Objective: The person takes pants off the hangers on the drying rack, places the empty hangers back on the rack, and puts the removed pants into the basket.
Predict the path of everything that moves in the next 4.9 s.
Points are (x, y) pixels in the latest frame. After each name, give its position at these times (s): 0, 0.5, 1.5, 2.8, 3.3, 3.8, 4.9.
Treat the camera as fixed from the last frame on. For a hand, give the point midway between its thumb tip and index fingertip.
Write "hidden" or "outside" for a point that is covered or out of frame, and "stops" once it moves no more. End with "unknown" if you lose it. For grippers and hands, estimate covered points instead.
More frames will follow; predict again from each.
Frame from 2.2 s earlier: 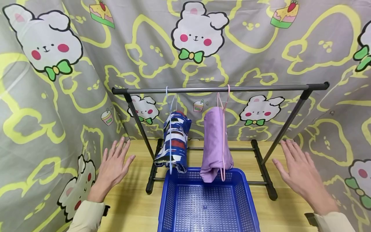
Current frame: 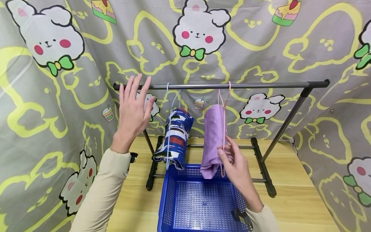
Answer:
purple pants: (214, 141) (214, 142) (219, 139) (251, 185) (251, 186) (245, 193) (226, 204)
pink hanger: (224, 123) (225, 123) (236, 112) (256, 145) (253, 150) (244, 160) (210, 176)
left hand: (150, 87) (156, 86) (155, 84) (151, 90) (159, 127) (179, 163) (200, 192)
right hand: (224, 145) (223, 146) (241, 142) (297, 184) (300, 187) (292, 191) (260, 194)

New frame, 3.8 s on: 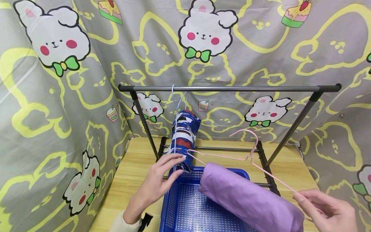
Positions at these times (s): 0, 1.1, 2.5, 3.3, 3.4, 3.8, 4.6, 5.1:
purple pants: (250, 198) (231, 210) (219, 209) (221, 209) (221, 209) (214, 206) (204, 198) (209, 201)
pink hanger: (249, 165) (215, 181) (221, 176) (207, 178) (209, 178) (220, 180) (250, 181) (263, 163)
left hand: (184, 167) (205, 197) (189, 193) (191, 192) (191, 193) (182, 190) (171, 186) (178, 187)
right hand: (300, 199) (267, 201) (268, 198) (248, 195) (248, 196) (257, 202) (291, 206) (301, 194)

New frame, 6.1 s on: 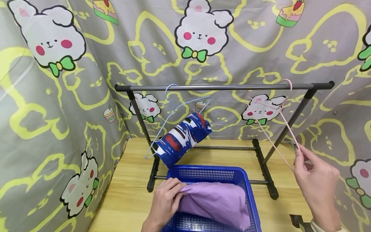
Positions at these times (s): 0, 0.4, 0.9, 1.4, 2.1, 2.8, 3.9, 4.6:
purple pants: (214, 202) (214, 200) (214, 199) (218, 201) (212, 200) (211, 194) (206, 198) (206, 208)
left hand: (186, 190) (187, 189) (186, 188) (189, 189) (192, 192) (194, 192) (193, 211) (190, 220)
right hand: (302, 149) (300, 152) (302, 156) (257, 178) (225, 196) (228, 192) (221, 213) (221, 225)

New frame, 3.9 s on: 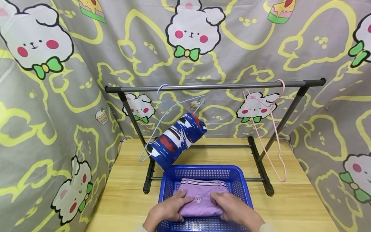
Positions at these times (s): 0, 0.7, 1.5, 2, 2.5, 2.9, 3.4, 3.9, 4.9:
purple pants: (202, 198) (201, 209) (203, 218) stops
blue patterned pants: (176, 140) (176, 140) (176, 140) (176, 140) (176, 140) (181, 140) (174, 139) (174, 143) (191, 148)
light blue hanger: (169, 117) (169, 117) (169, 117) (169, 117) (169, 117) (167, 118) (169, 116) (172, 117) (187, 117)
left hand: (189, 212) (186, 221) (164, 174) (138, 121) (145, 95) (145, 90) (143, 87) stops
right hand: (218, 213) (217, 224) (186, 170) (162, 148) (150, 134) (151, 138) (164, 137) (179, 135) (208, 130)

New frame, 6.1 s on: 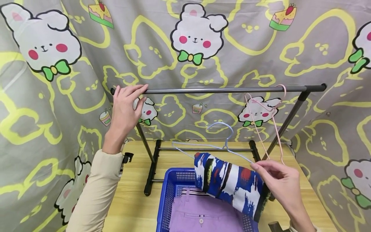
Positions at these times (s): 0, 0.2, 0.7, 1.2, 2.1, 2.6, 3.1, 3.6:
blue patterned pants: (231, 185) (229, 186) (228, 184) (226, 189) (221, 202) (218, 198) (216, 195) (215, 196)
light blue hanger: (223, 155) (223, 156) (223, 155) (221, 160) (204, 175) (201, 173) (199, 172) (199, 171)
left hand: (145, 91) (145, 99) (152, 131) (184, 174) (206, 190) (203, 186) stops
right hand: (256, 167) (255, 169) (257, 169) (255, 174) (241, 186) (235, 182) (229, 181) (228, 180)

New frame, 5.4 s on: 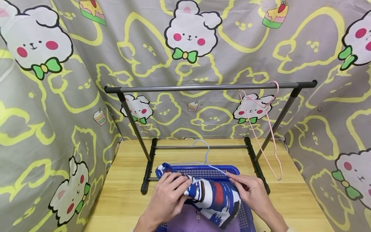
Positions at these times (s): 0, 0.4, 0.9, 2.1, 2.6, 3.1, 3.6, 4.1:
light blue hanger: (206, 171) (217, 165) hidden (244, 122) stops
left hand: (191, 189) (184, 187) (185, 191) (186, 188) (188, 184) (187, 182) (190, 185) (193, 186)
right hand: (230, 179) (242, 175) unknown

